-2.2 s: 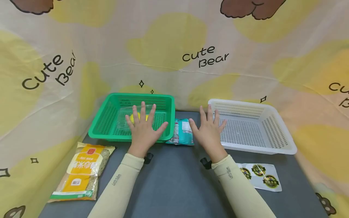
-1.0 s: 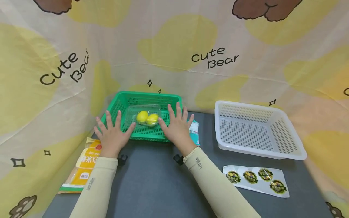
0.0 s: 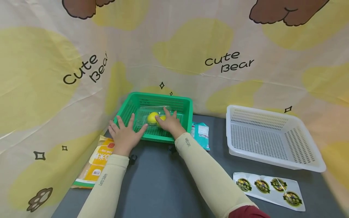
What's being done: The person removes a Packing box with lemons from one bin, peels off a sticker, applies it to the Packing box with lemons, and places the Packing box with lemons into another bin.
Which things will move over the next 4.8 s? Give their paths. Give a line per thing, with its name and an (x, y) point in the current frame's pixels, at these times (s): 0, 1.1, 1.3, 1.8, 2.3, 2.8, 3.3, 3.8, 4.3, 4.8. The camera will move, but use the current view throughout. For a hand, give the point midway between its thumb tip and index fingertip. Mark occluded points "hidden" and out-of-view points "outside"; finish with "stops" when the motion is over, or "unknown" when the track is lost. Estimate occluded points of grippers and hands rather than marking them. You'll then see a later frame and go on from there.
clear plastic box with two lemons: (153, 116) (155, 113) (156, 111) (170, 107) (200, 134) (198, 163) stops
right hand: (158, 111) (163, 107) (166, 106) (186, 104) (218, 134) (214, 163) (210, 165) (210, 165) (263, 175) (261, 182)

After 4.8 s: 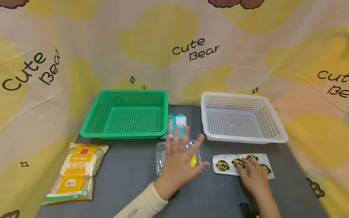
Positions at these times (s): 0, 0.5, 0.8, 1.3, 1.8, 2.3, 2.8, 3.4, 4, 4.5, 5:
round black and gold sticker: (238, 163) (238, 163) (238, 163) (238, 163) (240, 161) (242, 159) (216, 152) (180, 153) stops
left hand: (203, 149) (236, 182) (229, 181) (229, 182) (229, 183) (228, 182) (208, 167) (175, 147) (173, 148) (167, 147) (165, 148)

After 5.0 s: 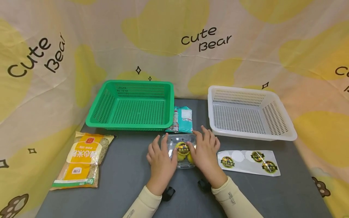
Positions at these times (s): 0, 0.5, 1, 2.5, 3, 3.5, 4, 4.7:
clear plastic box with two lemons: (182, 151) (182, 151) (182, 151) (182, 151) (185, 151) (188, 148) (203, 129) (247, 110)
round black and gold sticker: (183, 148) (183, 148) (183, 148) (183, 148) (184, 148) (188, 147) (203, 127) (247, 107)
left hand: (170, 142) (172, 143) (172, 143) (173, 143) (172, 141) (174, 139) (189, 117) (234, 96)
right hand: (189, 137) (195, 135) (238, 119) (289, 121) stops

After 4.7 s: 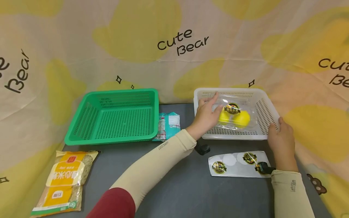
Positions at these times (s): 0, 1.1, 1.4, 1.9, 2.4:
clear plastic box with two lemons: (232, 113) (231, 119) stops
round black and gold sticker: (232, 109) (231, 116) stops
left hand: (218, 98) (219, 108) (219, 107) (221, 105) (235, 102)

